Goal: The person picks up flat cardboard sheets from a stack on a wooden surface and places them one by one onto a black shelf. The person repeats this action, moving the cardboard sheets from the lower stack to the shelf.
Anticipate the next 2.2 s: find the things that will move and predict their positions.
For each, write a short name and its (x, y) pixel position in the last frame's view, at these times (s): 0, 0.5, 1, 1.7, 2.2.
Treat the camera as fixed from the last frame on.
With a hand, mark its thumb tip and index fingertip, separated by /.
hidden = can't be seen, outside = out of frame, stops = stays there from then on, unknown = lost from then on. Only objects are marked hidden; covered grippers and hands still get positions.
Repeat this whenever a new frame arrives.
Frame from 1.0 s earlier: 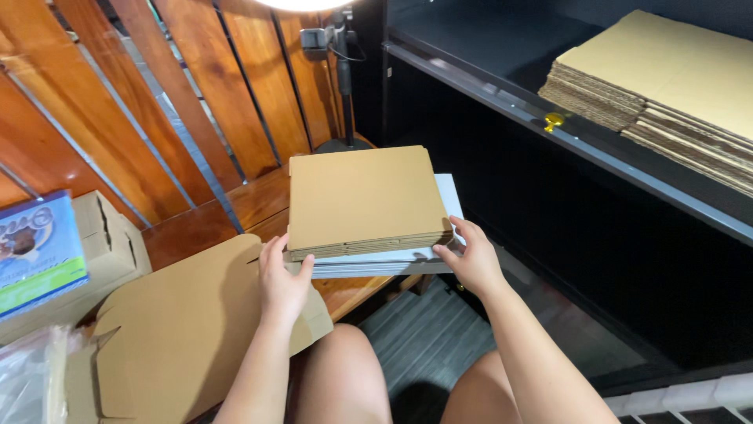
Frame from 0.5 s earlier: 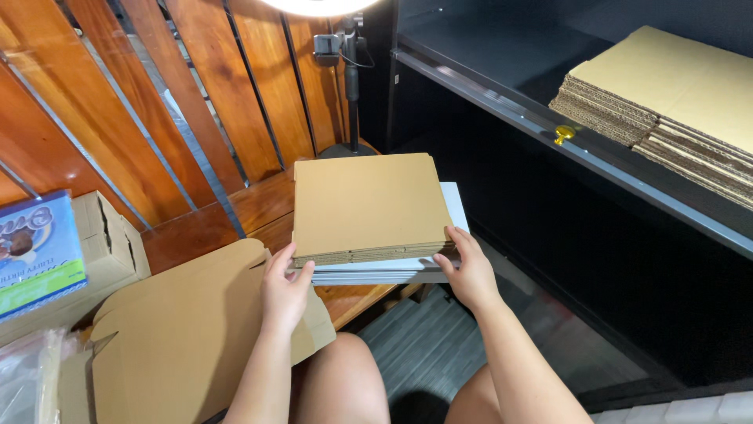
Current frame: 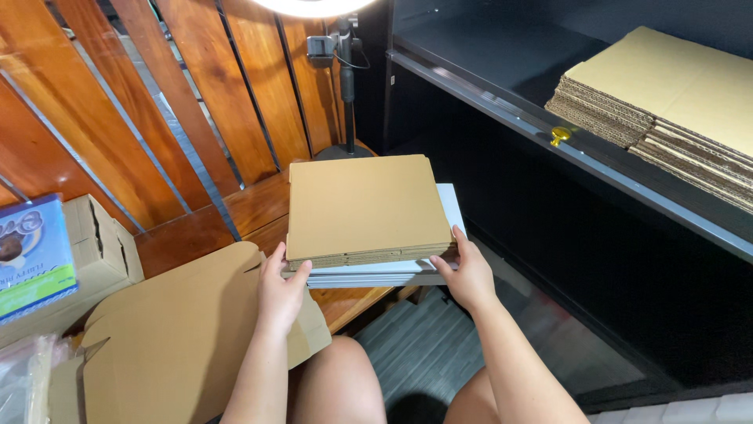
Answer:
left hand: (308, 264)/(282, 247) (304, 260)/(278, 245) (287, 258)/(269, 248) (308, 257)/(284, 247) (311, 258)/(284, 239)
right hand: (433, 260)/(454, 229) (431, 259)/(447, 228) (440, 249)/(446, 240) (448, 246)/(456, 239) (450, 246)/(455, 231)

